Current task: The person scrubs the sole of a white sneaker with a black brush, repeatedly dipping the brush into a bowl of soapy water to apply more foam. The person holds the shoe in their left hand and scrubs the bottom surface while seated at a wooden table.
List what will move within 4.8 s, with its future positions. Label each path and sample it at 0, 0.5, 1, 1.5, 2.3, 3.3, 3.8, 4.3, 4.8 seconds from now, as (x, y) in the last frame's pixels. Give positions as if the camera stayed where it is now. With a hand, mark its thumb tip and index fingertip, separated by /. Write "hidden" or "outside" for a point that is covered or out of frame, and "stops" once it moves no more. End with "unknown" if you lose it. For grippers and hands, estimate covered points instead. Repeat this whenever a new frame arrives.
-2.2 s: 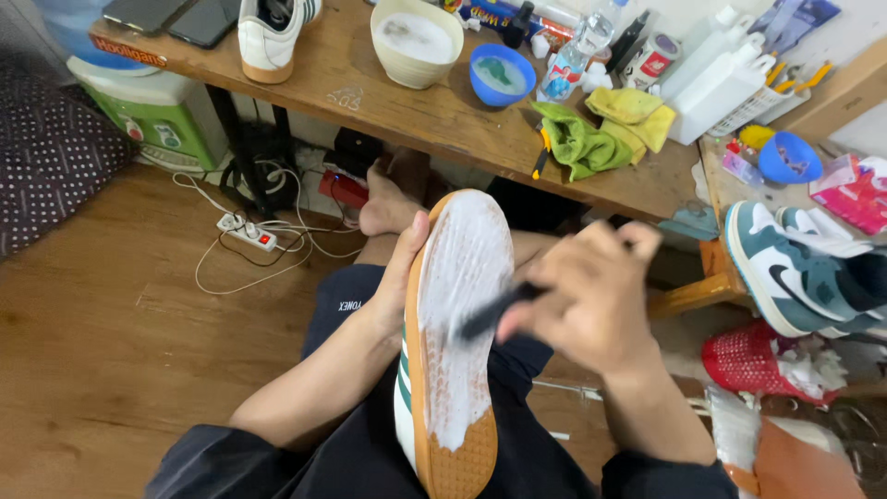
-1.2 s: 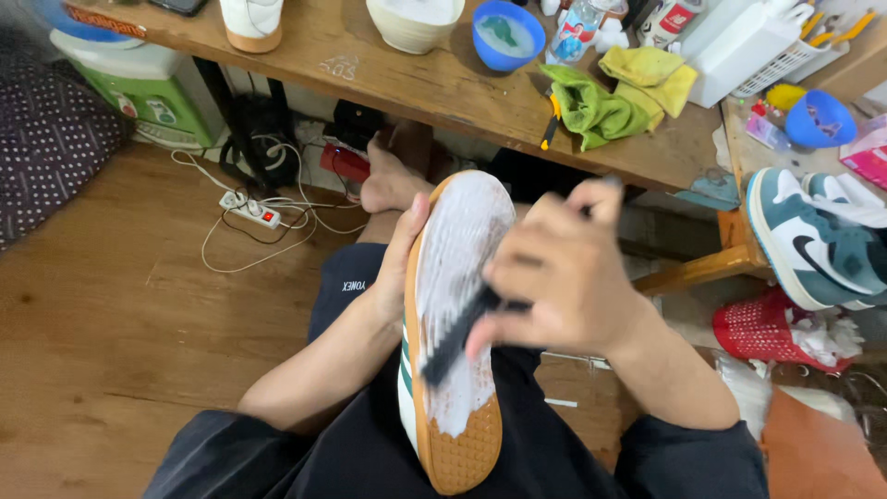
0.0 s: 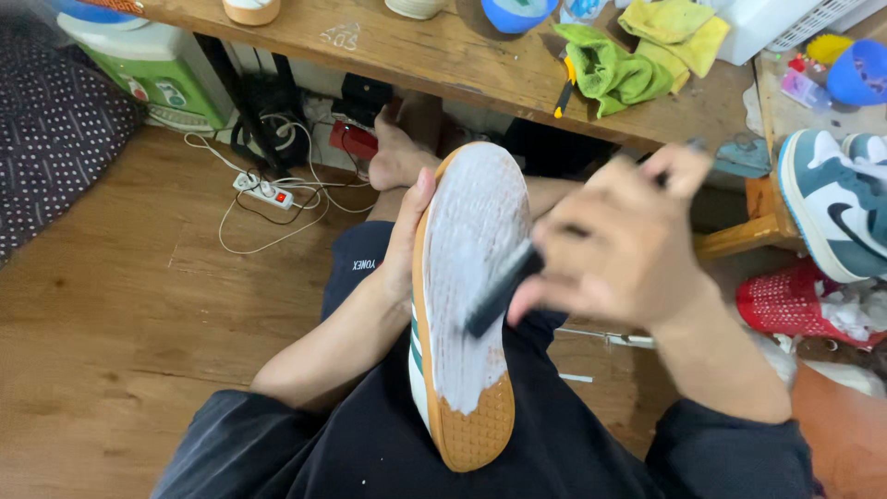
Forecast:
black scrub brush: (538, 256) (539, 278) (546, 269) (558, 237) (577, 148) (552, 159) (586, 159) (587, 179) (615, 154)
left hand: (430, 180)/(509, 187) (422, 182)/(502, 186) (430, 180)/(504, 182) (448, 169)/(523, 181) (452, 174)/(528, 191) (445, 174)/(520, 183) (453, 174)/(533, 185) (450, 174)/(530, 187) (458, 163)/(534, 183)
right hand: (507, 330)/(555, 257) (513, 341)/(553, 279) (522, 339)/(564, 274) (528, 289)/(555, 230) (547, 200)/(580, 145) (502, 208)/(560, 159) (543, 198)/(590, 154) (539, 206)/(595, 181) (571, 174)/(617, 150)

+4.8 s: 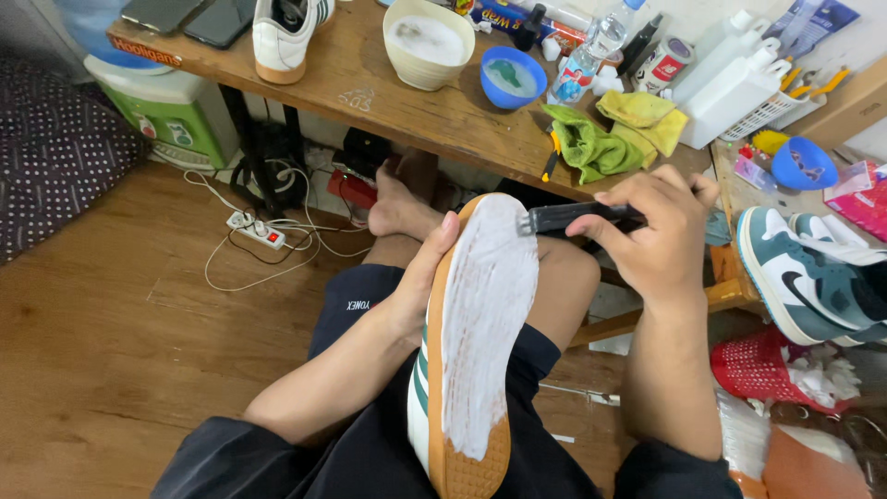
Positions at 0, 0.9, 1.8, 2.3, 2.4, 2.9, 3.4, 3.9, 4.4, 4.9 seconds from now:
black scrub brush: (596, 215) (548, 250) (570, 206) (587, 228) (572, 257) (541, 312) (509, 350) (500, 356) (511, 354) (527, 364)
left hand: (461, 215)/(526, 237) (471, 206)/(532, 229) (463, 202)/(527, 240) (457, 215)/(522, 235) (458, 214)/(524, 237) (435, 218)/(501, 226) (446, 224)/(512, 235) (446, 221)/(524, 253) (432, 226)/(501, 233) (435, 226)/(509, 241)
right hand: (559, 230)/(598, 212) (519, 291)/(550, 246) (525, 251)/(557, 213) (552, 247)/(585, 229) (539, 279)/(571, 251) (510, 363)/(539, 312) (487, 420)/(512, 358) (469, 429)/(496, 368) (476, 425)/(516, 364) (499, 439)/(528, 372)

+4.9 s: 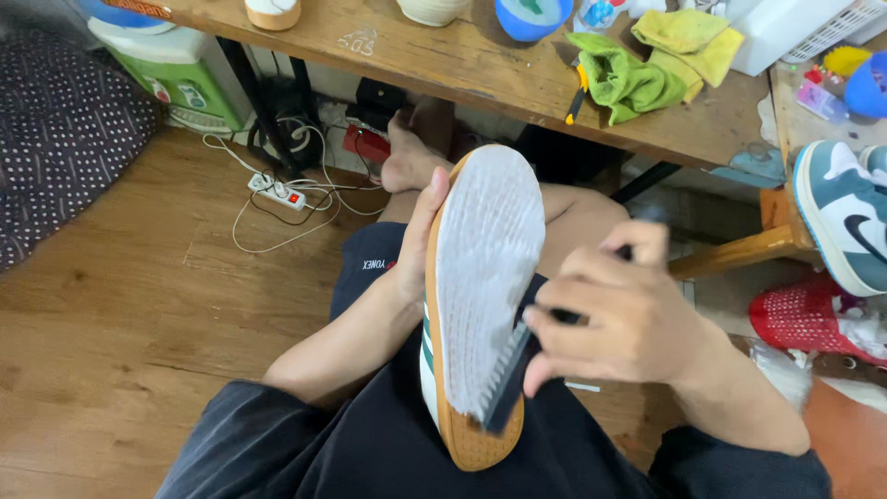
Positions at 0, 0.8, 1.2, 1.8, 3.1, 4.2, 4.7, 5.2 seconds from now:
black scrub brush: (541, 326) (559, 279) (580, 216) (590, 161) (614, 149) (553, 244) (560, 225) (581, 166)
left hand: (442, 180)/(525, 193) (448, 177)/(532, 193) (454, 174)/(528, 177) (469, 169)/(544, 193) (468, 153)/(543, 174) (470, 165)/(550, 179) (447, 167)/(534, 182) (436, 169)/(548, 179)
right hand: (510, 401)/(542, 334) (532, 339)/(562, 282) (549, 264)/(585, 210) (556, 201)/(583, 157) (579, 188)/(615, 137) (518, 304)/(550, 244) (527, 271)/(570, 226) (549, 202)/(591, 163)

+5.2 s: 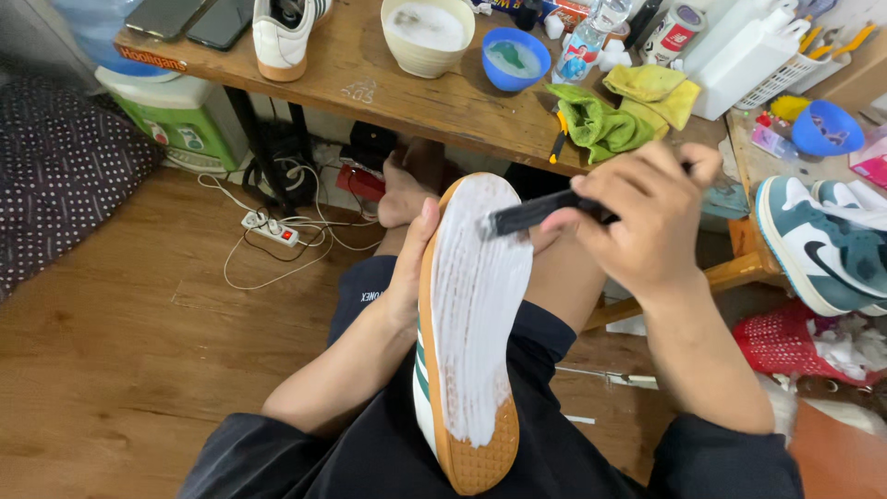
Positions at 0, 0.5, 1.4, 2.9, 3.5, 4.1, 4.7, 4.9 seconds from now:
white sneaker with green stripes and foamy gum sole: (470, 330) (470, 331) (455, 321) (424, 175) (422, 176) (424, 177) (438, 172) (447, 177)
black scrub brush: (568, 202) (569, 187) (494, 312) (450, 29) (448, 29) (456, 27) (543, 59) (538, 75)
left hand: (439, 206)/(539, 215) (434, 210)/(511, 213) (414, 208)/(488, 213) (371, 118)/(435, 131) (370, 124)/(436, 132) (376, 118)/(434, 130) (390, 107)/(457, 125) (402, 111)/(468, 134)
right hand: (541, 235)/(577, 200) (535, 219)/(578, 185) (475, 365)/(498, 308) (470, 43)/(463, 42) (469, 38)/(470, 43) (476, 39)/(483, 46) (558, 80)/(560, 74) (552, 94)/(554, 93)

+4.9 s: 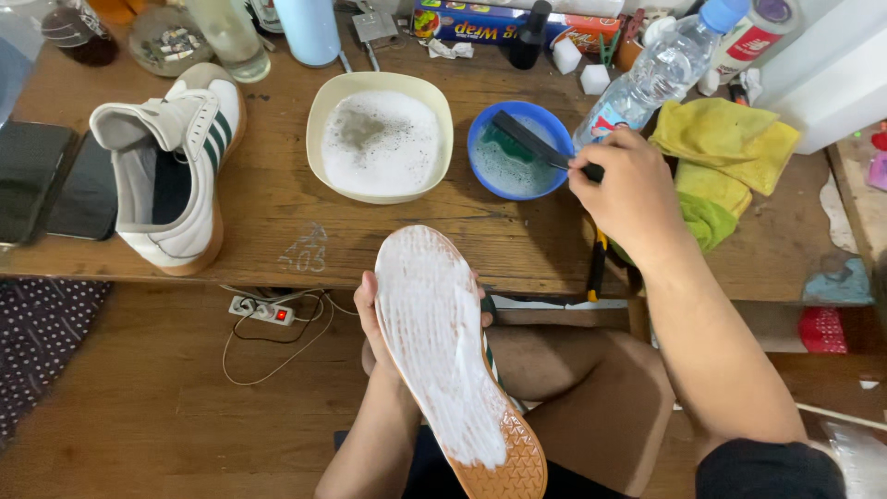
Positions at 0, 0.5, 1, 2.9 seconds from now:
white sneaker with green stripes and foamy gum sole: (446, 363) (448, 368) (444, 366) (422, 464)
black scrub brush: (552, 154) (549, 143) (548, 148) (581, 341)
left hand: (367, 285)/(466, 270) (368, 294)/(465, 275) (361, 292)/(462, 275) (361, 385)/(447, 371)
right hand: (575, 179)/(578, 179) (576, 169)/(576, 168) (569, 173)/(572, 172) (568, 380)/(555, 358)

